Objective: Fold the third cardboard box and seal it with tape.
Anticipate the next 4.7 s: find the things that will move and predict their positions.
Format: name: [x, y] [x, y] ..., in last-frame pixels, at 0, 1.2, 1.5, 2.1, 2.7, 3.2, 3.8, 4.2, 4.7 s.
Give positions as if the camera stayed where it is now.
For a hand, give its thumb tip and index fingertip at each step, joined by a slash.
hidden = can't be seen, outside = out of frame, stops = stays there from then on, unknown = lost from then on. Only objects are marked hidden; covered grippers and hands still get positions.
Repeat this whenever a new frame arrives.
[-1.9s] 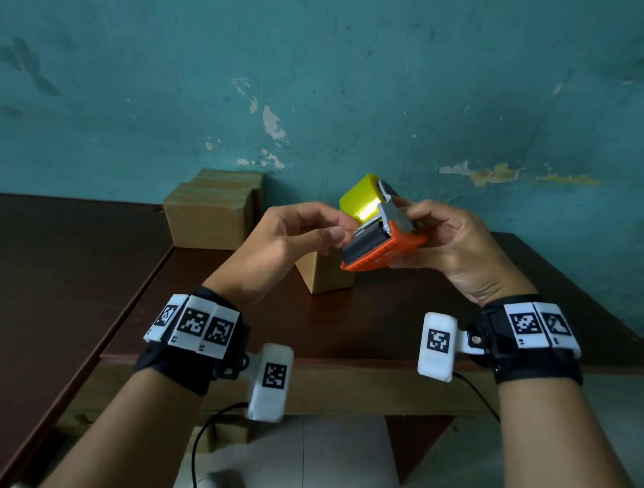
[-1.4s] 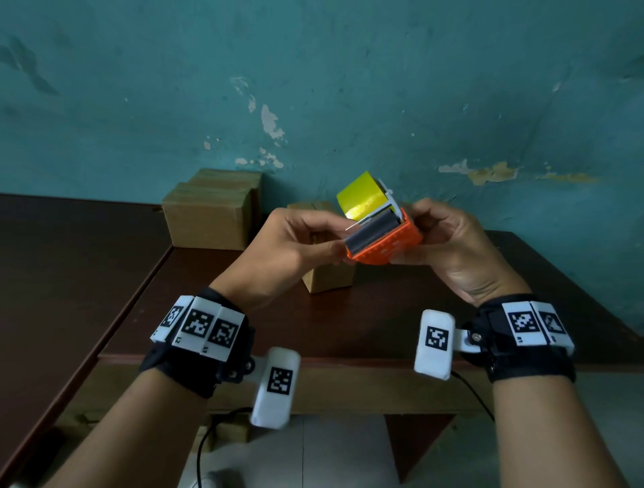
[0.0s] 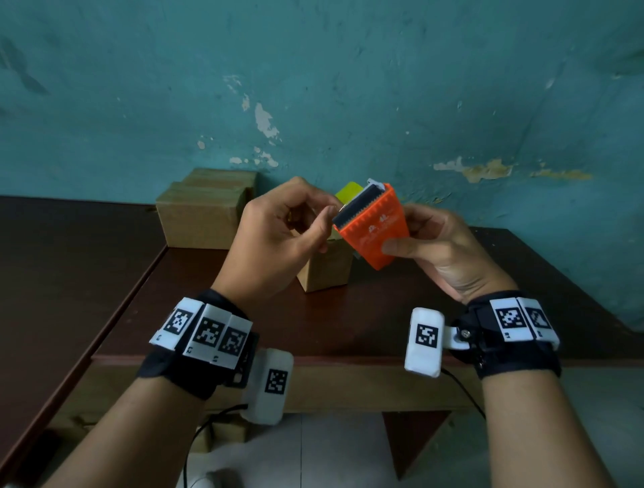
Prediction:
orange tape dispenser with yellowish tape roll: [370, 225] [371, 246] [370, 250] [364, 251] [379, 251] [387, 247] [398, 248] [412, 245] [421, 227]
left hand: [331, 211]/[333, 211] [331, 201]/[337, 215] [328, 208]/[324, 202] [302, 217]/[291, 210] [290, 218]/[278, 212] [293, 217]/[280, 210] [285, 219]/[273, 211] [283, 219]/[272, 212] [296, 213]/[288, 211]
right hand: [387, 247]/[378, 225] [390, 241]/[372, 238] [383, 245]/[368, 243] [368, 232]/[368, 247] [383, 227]/[385, 243] [391, 225]/[393, 242] [400, 225]/[400, 241] [416, 227]/[411, 235] [417, 204]/[434, 196]

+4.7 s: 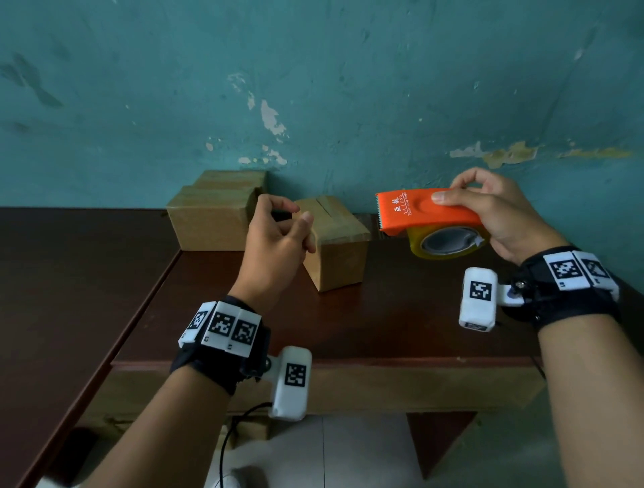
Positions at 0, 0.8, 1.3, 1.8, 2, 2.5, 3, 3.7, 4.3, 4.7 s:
orange tape dispenser with yellowish tape roll: [437, 220] [417, 221] [408, 239] [376, 255] [377, 257] [372, 257] [376, 258] [377, 257] [389, 258] [403, 259]
small brown cardboard box: [333, 244] [333, 244] [333, 244] [333, 244] [333, 244] [294, 243] [299, 246] stops
left hand: [303, 212]/[295, 210] [309, 218]/[300, 215] [302, 226]/[290, 220] [262, 228]/[254, 223] [261, 230]/[255, 228] [288, 224]/[259, 237] [284, 234]/[310, 223] [310, 260]/[310, 231] stops
right hand: [431, 196]/[450, 186] [412, 196]/[429, 185] [403, 214]/[414, 214] [375, 231]/[375, 237] [376, 233]/[371, 242] [372, 234]/[368, 248] [378, 237]/[371, 255] [379, 233]/[373, 250] [386, 236]/[386, 251] [398, 238]/[400, 253]

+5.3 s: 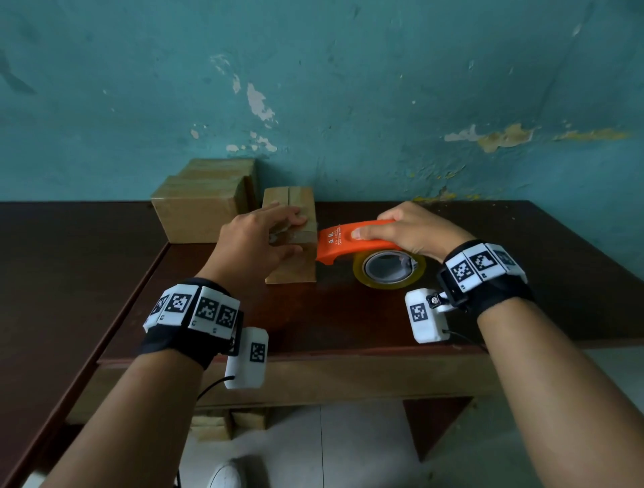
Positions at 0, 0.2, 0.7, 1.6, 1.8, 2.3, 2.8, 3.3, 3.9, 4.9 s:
orange tape dispenser with yellowish tape roll: [376, 252] [375, 252] [378, 261] [355, 237] [355, 243] [351, 260] stops
left hand: [298, 247]/[300, 217] [294, 248]/[302, 216] [291, 251]/[303, 215] [243, 207]/[242, 218] [256, 215]/[253, 221] [262, 221]/[267, 228] [260, 239]/[258, 228] [262, 227]/[277, 216] [270, 242]/[273, 218] [278, 242]/[273, 219]
right hand: [352, 233]/[378, 245] [348, 230]/[376, 246] [349, 237]/[381, 248] [357, 241]/[378, 229] [349, 239]/[379, 218] [320, 203]/[323, 210] [314, 203]/[321, 225] [325, 234]/[308, 215] [322, 244]/[315, 214] [318, 241]/[316, 217]

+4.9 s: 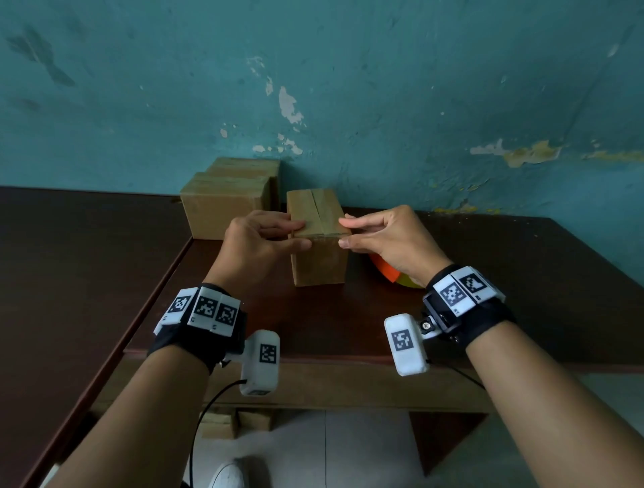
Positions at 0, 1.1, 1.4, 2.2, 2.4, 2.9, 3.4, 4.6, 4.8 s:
left hand: [307, 244]/[302, 221] [316, 224]/[303, 228] [317, 240]/[302, 225] [314, 239]/[302, 225] [315, 243]/[301, 227] [300, 239]/[303, 224] [331, 241]/[328, 240] [305, 242]/[309, 219] [319, 248]/[315, 227]
right hand: [344, 246]/[343, 222] [336, 225]/[341, 224] [337, 238]/[344, 222] [330, 242]/[341, 222] [331, 242]/[341, 222] [350, 239]/[345, 221] [320, 237]/[332, 215] [375, 224]/[381, 208] [377, 229]/[390, 222]

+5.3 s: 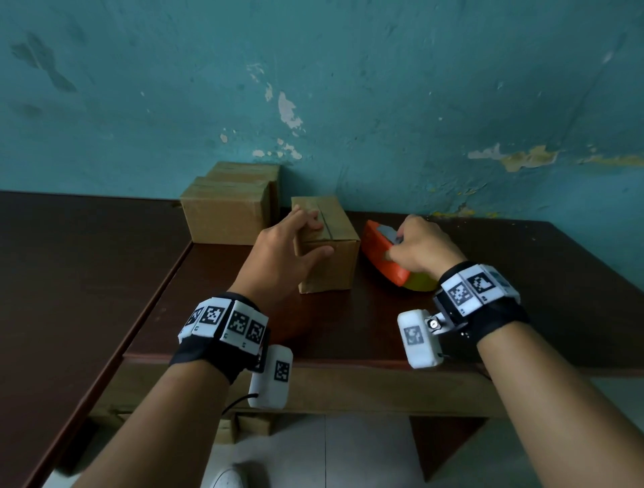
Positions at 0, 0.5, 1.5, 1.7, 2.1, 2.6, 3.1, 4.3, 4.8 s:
orange tape dispenser with yellowish tape roll: [392, 257] [406, 221] [374, 226] [383, 227] [386, 233] [391, 238] [402, 239] [416, 251] [415, 251]
left hand: [330, 250]/[320, 226] [314, 202]/[312, 203] [312, 193]/[307, 182] [320, 198]/[308, 180] [319, 206]/[298, 185] [314, 206]/[291, 188] [298, 207]/[275, 190] [274, 221]/[260, 213] [316, 223]/[290, 248]
right hand: [389, 252]/[401, 237] [402, 175]/[426, 210] [356, 175]/[390, 206] [362, 177]/[398, 206] [361, 186]/[408, 215] [363, 192]/[416, 221] [375, 194]/[417, 222] [397, 208]/[415, 236] [396, 209]/[414, 237]

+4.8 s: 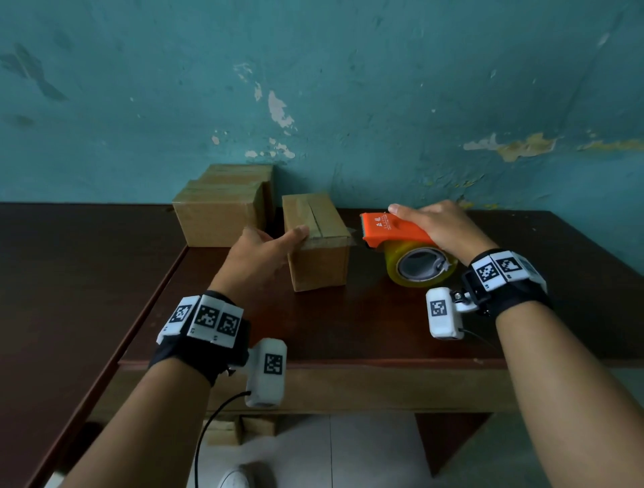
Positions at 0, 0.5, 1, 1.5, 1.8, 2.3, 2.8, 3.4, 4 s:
orange tape dispenser with yellowish tape roll: [410, 247] [412, 246] [411, 246] [410, 248] [412, 248] [425, 253] [402, 260] [401, 272] [397, 238]
left hand: [307, 223]/[284, 249] [305, 228]/[287, 269] [304, 232]/[331, 218] [327, 249]/[326, 232] [324, 247]/[322, 234] [324, 246]/[323, 234] [320, 249]/[323, 231] [316, 252]/[323, 231] [311, 260]/[326, 228]
right hand: [389, 205]/[410, 232] [390, 205]/[409, 233] [389, 204]/[408, 232] [391, 206]/[423, 234] [393, 207]/[415, 237] [396, 223]/[425, 248] [361, 233]/[410, 244] [361, 253]/[406, 249] [389, 228]/[416, 239]

